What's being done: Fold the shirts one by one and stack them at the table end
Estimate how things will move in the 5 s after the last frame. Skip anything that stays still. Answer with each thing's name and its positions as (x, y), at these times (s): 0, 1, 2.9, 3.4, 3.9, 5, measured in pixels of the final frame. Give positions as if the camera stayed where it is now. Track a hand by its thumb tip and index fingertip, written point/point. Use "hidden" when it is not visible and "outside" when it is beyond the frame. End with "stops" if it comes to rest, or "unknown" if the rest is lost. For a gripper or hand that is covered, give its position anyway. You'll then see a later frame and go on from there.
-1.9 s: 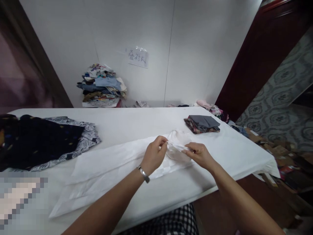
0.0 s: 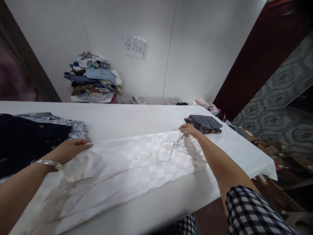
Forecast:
white checker-weave shirt: (132, 168) (130, 169) (142, 167) (128, 171) hidden (165, 161)
left hand: (96, 145)/(91, 148) (83, 158)/(81, 152) unknown
right hand: (180, 131)/(178, 131) (179, 129)/(182, 128) (165, 165)/(165, 154) (167, 149)/(168, 143) (169, 146)/(170, 140) (171, 151)/(168, 147)

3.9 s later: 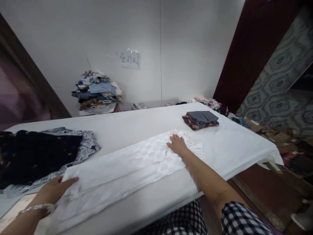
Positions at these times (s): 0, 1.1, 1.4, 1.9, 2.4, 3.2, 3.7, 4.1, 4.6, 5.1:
white checker-weave shirt: hidden (165, 156) (165, 157) (165, 152) (144, 162) (157, 158) (157, 155) (160, 157) (158, 155) (147, 129)
right hand: (168, 143)/(170, 138) (169, 146)/(166, 143) (169, 146)/(166, 143) (153, 182)/(148, 179) (141, 176)/(135, 168) (162, 156)/(162, 145) (171, 161)/(170, 147) (182, 173)/(182, 171) (168, 162)/(170, 167) (171, 141)/(170, 141)

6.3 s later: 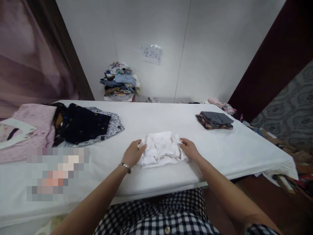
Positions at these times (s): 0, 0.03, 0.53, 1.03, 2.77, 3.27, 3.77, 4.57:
white checker-weave shirt: (162, 149) (162, 149) (163, 150) (162, 148) (211, 117) (214, 117) (219, 117) (219, 117)
left hand: (145, 145)/(142, 141) (145, 145)/(142, 140) (161, 152)/(158, 143) (157, 168)/(162, 157) unknown
right hand: (181, 144)/(180, 140) (181, 144)/(179, 139) (168, 149)/(168, 140) (185, 157)/(183, 159) (224, 113)/(222, 114) unknown

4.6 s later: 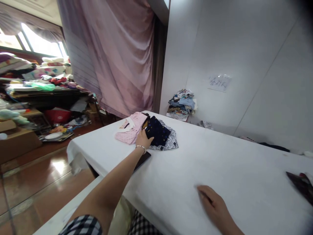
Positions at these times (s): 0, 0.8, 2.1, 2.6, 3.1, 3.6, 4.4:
navy shirt with blue and yellow dots: (156, 132) (211, 172) (211, 174) (249, 203) (250, 184) (219, 179) (213, 176)
left hand: (153, 138)/(146, 130) (226, 203)/(233, 197) (235, 204)/(235, 194) (192, 174)/(195, 168) (194, 122)/(195, 118) (194, 165)/(192, 158) (161, 149)/(161, 147)
right hand: (202, 195)/(197, 190) (242, 178)/(225, 174) (228, 202)/(223, 184) outside outside (272, 207)/(265, 197) (273, 227)/(268, 230)

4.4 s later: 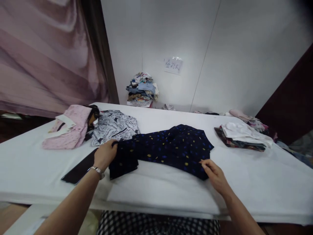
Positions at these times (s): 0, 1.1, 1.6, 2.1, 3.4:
navy shirt with blue and yellow dots: (169, 149) (172, 154) (172, 155) (170, 155) (178, 139)
left hand: (116, 143)/(116, 140) (148, 110)/(142, 108) (161, 139)/(158, 131) unknown
right hand: (201, 165)/(200, 167) (207, 159)/(207, 152) (206, 163)/(203, 160) (210, 160)/(210, 154) (199, 164)/(194, 154)

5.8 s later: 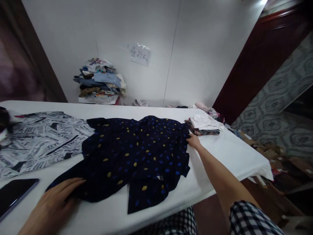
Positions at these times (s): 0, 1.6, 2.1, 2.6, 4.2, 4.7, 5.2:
navy shirt with blue and yellow dots: (139, 151) (136, 157) (136, 140) (135, 141) (152, 153) (145, 153) (139, 154)
right hand: (189, 138)/(189, 135) (250, 157)/(248, 168) unknown

